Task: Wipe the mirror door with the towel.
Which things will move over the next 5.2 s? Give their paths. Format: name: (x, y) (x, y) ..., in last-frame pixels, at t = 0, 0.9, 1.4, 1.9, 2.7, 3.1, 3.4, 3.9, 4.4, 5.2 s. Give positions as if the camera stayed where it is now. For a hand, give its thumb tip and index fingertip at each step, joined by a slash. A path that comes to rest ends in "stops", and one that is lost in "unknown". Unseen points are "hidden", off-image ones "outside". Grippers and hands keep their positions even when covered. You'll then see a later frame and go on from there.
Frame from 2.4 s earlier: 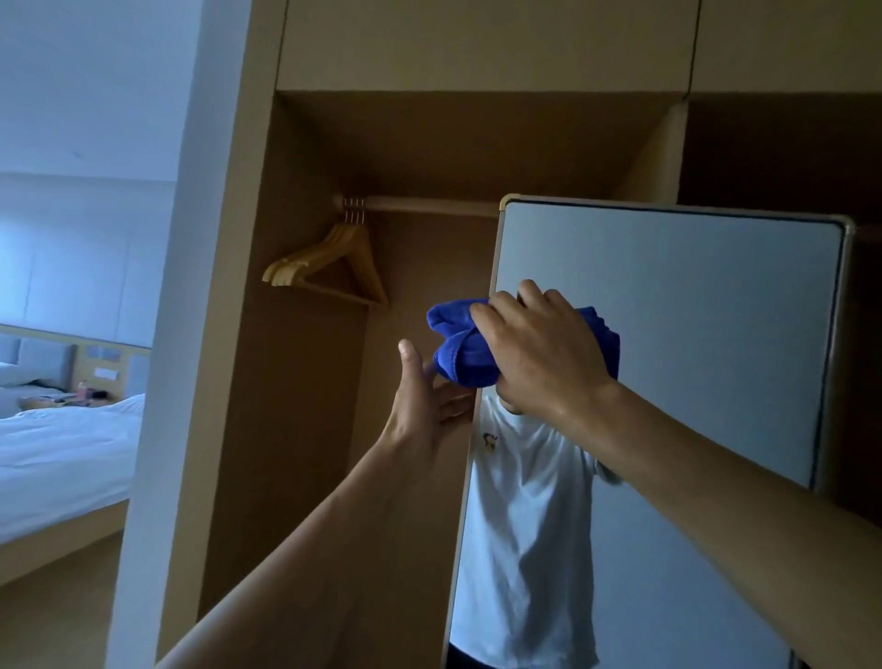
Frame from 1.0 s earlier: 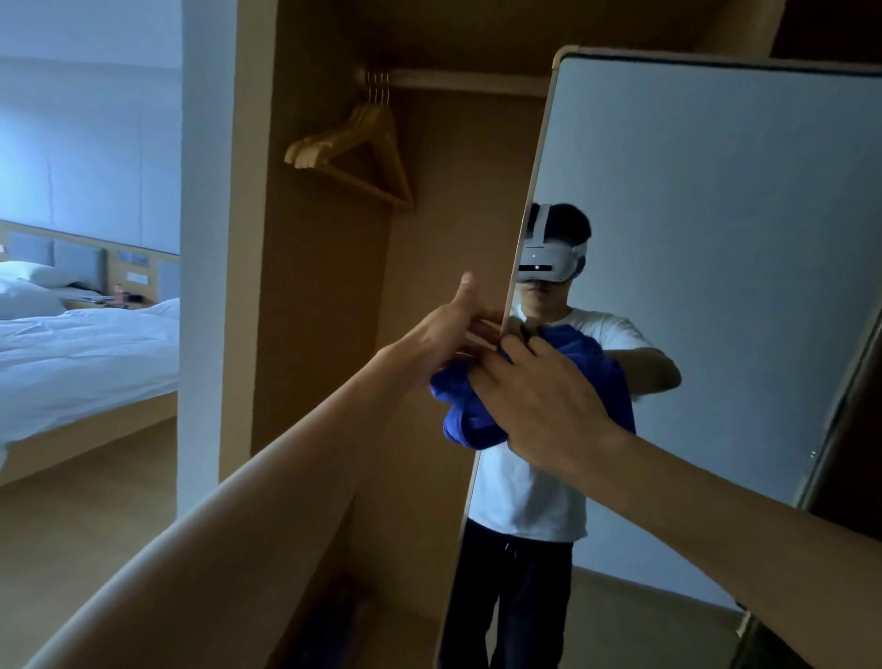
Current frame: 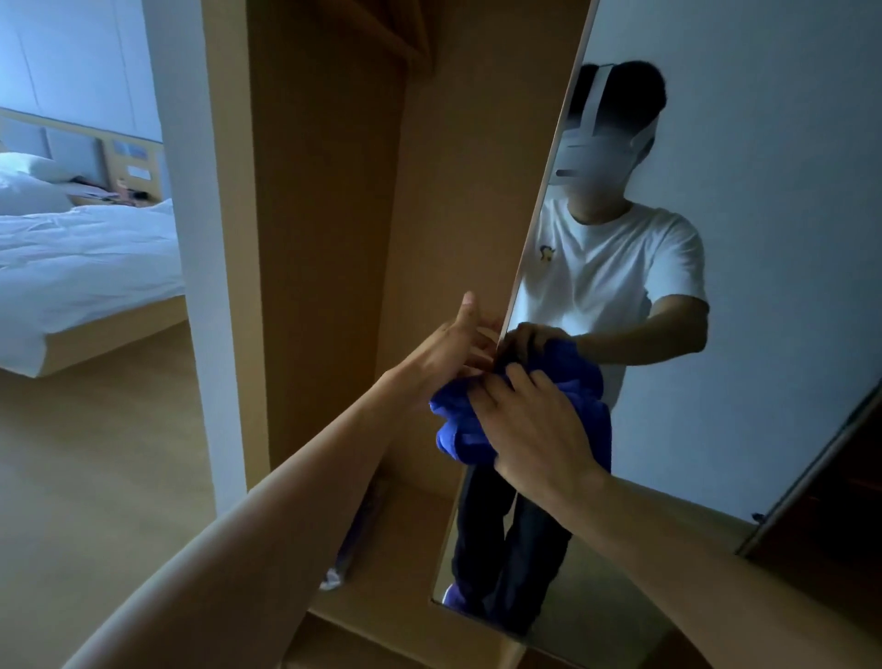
blue towel: (499, 421) (489, 468) (494, 468) (478, 539) (482, 553) (462, 599) (470, 597) (463, 620) (453, 657) outside
framed mirror door: (668, 317) (651, 353) (617, 383) (593, 401) (585, 421) (567, 450) (577, 467) (562, 481) (559, 491) (560, 504)
left hand: (472, 289)/(512, 332) (461, 322)/(501, 362) (441, 364)/(488, 405) (439, 387)/(478, 423) (436, 434)/(471, 472) (440, 452)/(467, 473) (437, 474)/(465, 495) (434, 498)/(454, 528) (431, 522)/(450, 542) (433, 542)/(451, 545)
right hand: (505, 437)/(486, 402) (490, 470)/(475, 438) (492, 474)/(479, 443) (473, 543)/(458, 511) (469, 552)/(454, 516) (448, 597)/(432, 573) (456, 601)/(440, 565) (450, 625)/(432, 591) (443, 643)/(429, 618) (429, 640)/(409, 660)

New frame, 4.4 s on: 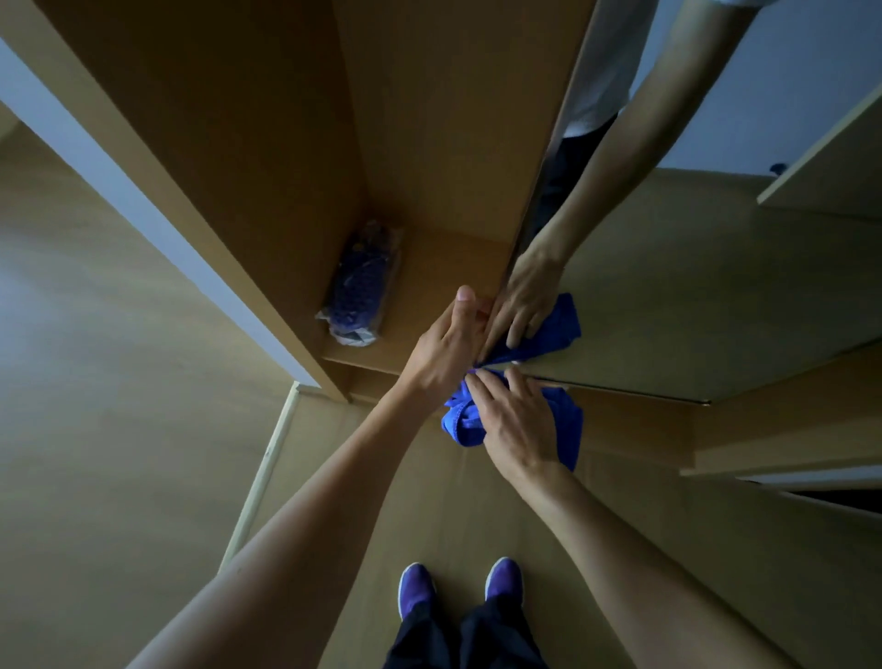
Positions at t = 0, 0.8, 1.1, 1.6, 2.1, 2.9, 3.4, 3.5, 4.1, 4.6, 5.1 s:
blue towel: (510, 417) (471, 430) (470, 428) (541, 437) (479, 426) (519, 429) (633, 445) (628, 443) (646, 440) (679, 448) (715, 449)
framed mirror door: (696, 207) (685, 230) (678, 229) (681, 224) (676, 231) (657, 238) (644, 219) (643, 220) (638, 212) (623, 187) (728, 155)
left hand: (467, 285)/(497, 305) (473, 311)/(499, 310) (471, 309)/(490, 308) (472, 314)/(495, 309) (478, 314)/(488, 307) (490, 370)/(483, 328) (509, 368)/(475, 322) (516, 370)/(475, 323) (517, 371)/(470, 324) (585, 419)/(561, 381) (803, 408)/(842, 384)
right hand: (497, 405)/(476, 382) (479, 402)/(458, 418) (471, 406)/(471, 406) (547, 421)/(549, 414) (486, 404)/(492, 393) (528, 414)/(533, 399) (643, 426)/(653, 413) (639, 424)/(647, 410) (657, 422)/(667, 406) (689, 427)/(699, 412) (729, 429)/(734, 421)

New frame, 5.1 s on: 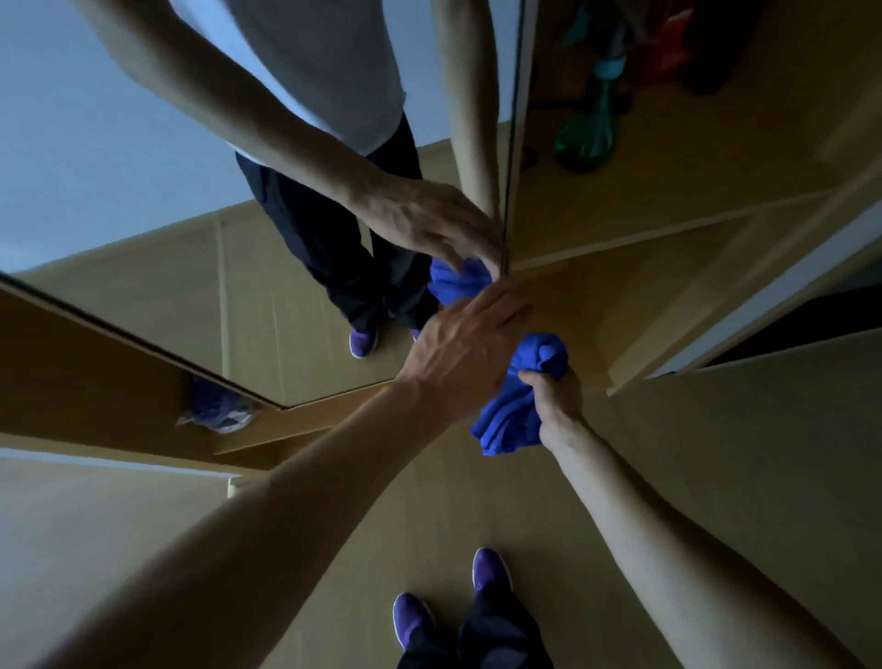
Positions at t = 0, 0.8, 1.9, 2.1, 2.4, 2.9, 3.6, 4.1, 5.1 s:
blue towel: (518, 396) (517, 365) (526, 371) (521, 389) (536, 339) (533, 353) (573, 232) (551, 281) (578, 187)
framed mirror door: (296, 179) (302, 143) (236, 35) (225, 23) outside outside outside outside hidden
left hand: (495, 353)/(519, 316) (493, 295)/(499, 276) (499, 266)/(511, 249) (495, 279)/(501, 250) (509, 229)/(508, 185) (508, 204)/(514, 188) (568, 14)/(519, 20) (558, 26)/(547, 26) outside
right hand: (519, 373)/(527, 362) (520, 345)/(528, 329) (534, 347)/(533, 349) (525, 370)/(526, 366) (546, 297)/(546, 304) (541, 318)/(545, 326) (598, 149)/(590, 173) (568, 207)/(562, 220) (602, 74)/(600, 105)

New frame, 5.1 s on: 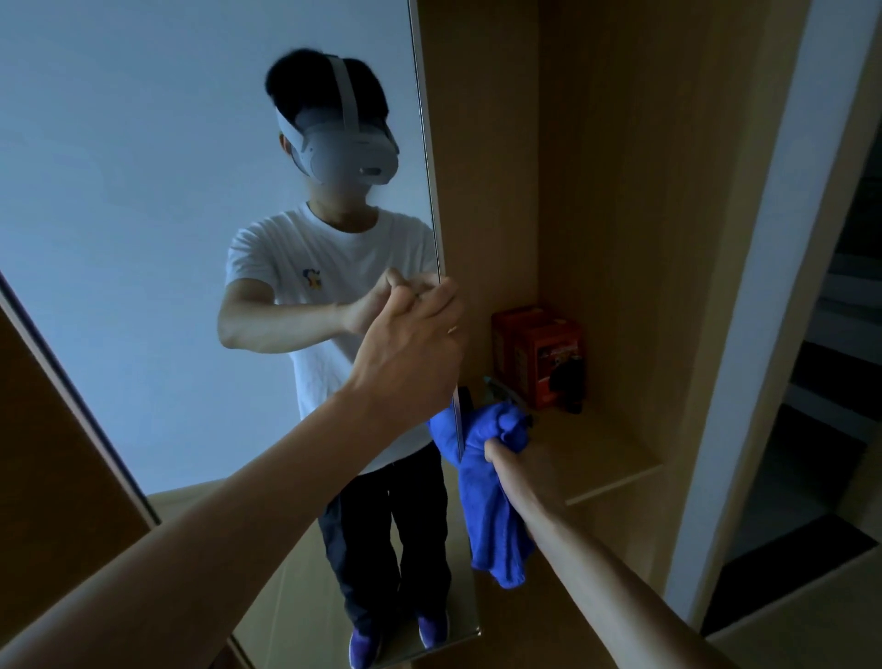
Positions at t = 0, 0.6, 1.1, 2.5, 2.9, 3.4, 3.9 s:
blue towel: (492, 490) (489, 428) (483, 363) (473, 211) (492, 300) (473, 132) (485, 192)
framed mirror door: (262, 297) (246, 289) (228, 268) (201, 248) (211, 243) (198, 219) (189, 201)
left hand: (468, 394)/(462, 392) (452, 312)/(456, 295) (439, 261)/(438, 253) (399, 124)/(425, 106) (398, 114)/(421, 99) (393, 15)/outside outside
right hand: (491, 443)/(493, 455) (489, 387)/(486, 400) (481, 321)/(484, 335) (470, 169)/(481, 178) (480, 261)/(495, 268) (464, 84)/(488, 79) (472, 151)/(505, 134)

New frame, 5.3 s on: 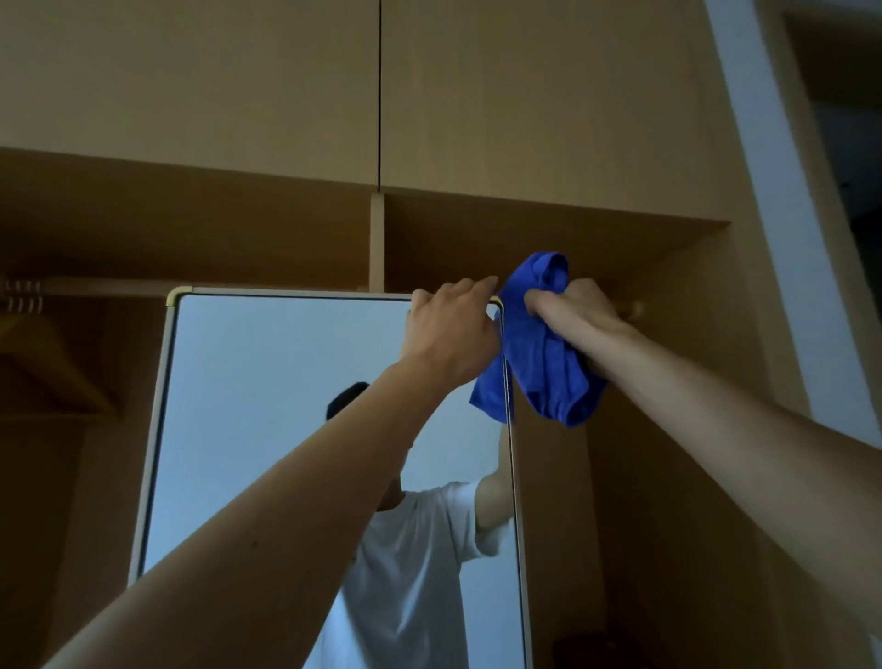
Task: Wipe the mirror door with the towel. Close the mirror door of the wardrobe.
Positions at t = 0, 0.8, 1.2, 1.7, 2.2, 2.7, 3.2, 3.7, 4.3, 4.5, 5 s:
blue towel: (546, 341) (530, 315) (436, 302) (439, 304) (312, 298) (322, 411) (498, 620) outside outside outside outside
framed mirror door: (331, 490) (348, 480) (356, 470) (346, 472) (347, 484) (327, 546) (320, 613) (342, 632) outside outside outside
left hand: (484, 307)/(491, 269) (343, 292)/(340, 306) (336, 294)/(349, 293) (243, 284)/(260, 299) (215, 300)/(229, 269) (177, 411)/(154, 351) (213, 585)/(127, 517) (217, 651)/(114, 593) outside/(103, 642) outside/(176, 646) outside
right hand: (527, 303)/(541, 311) (507, 280)/(517, 289) (405, 272)/(413, 274) (405, 266)/(410, 270) (285, 263)/(286, 266) (321, 387)/(323, 395) (497, 565)/(505, 588) outside outside outside outside

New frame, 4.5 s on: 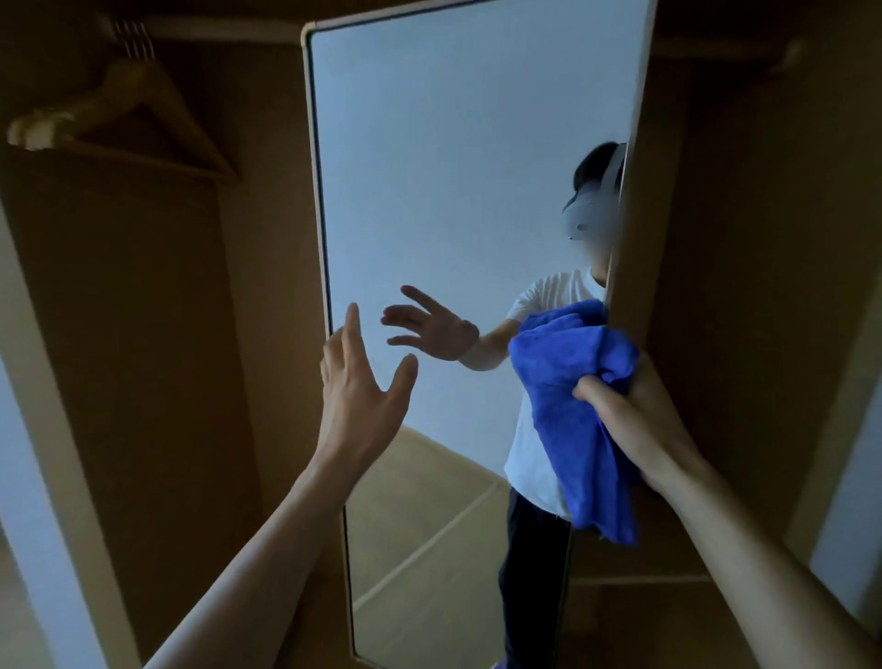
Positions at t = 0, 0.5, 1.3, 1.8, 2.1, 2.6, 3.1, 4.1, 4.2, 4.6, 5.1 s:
blue towel: (576, 414) (554, 458) (446, 499) (453, 500) (453, 494) (450, 480) (449, 465) (444, 483) (442, 492) (446, 597) outside
framed mirror door: (466, 345) (476, 350) (439, 337) (442, 339) (439, 344) stops
left hand: (413, 353)/(355, 300) (473, 373)/(452, 323) (442, 347)/(423, 328) (443, 358)/(425, 357) (439, 373)/(422, 377) (437, 378)/(425, 385) (436, 366)/(427, 378) (423, 392)/(422, 405) (415, 406)/(420, 419) (431, 534)/(433, 529) outside
right hand: (579, 383)/(578, 380) (547, 416)/(542, 384) (440, 450)/(435, 418) (444, 460)/(444, 435) (442, 459)/(442, 435) (440, 451)/(436, 429) (440, 438)/(440, 417) (438, 457)/(433, 444) (436, 465)/(429, 449) (446, 548)/(443, 544) outside

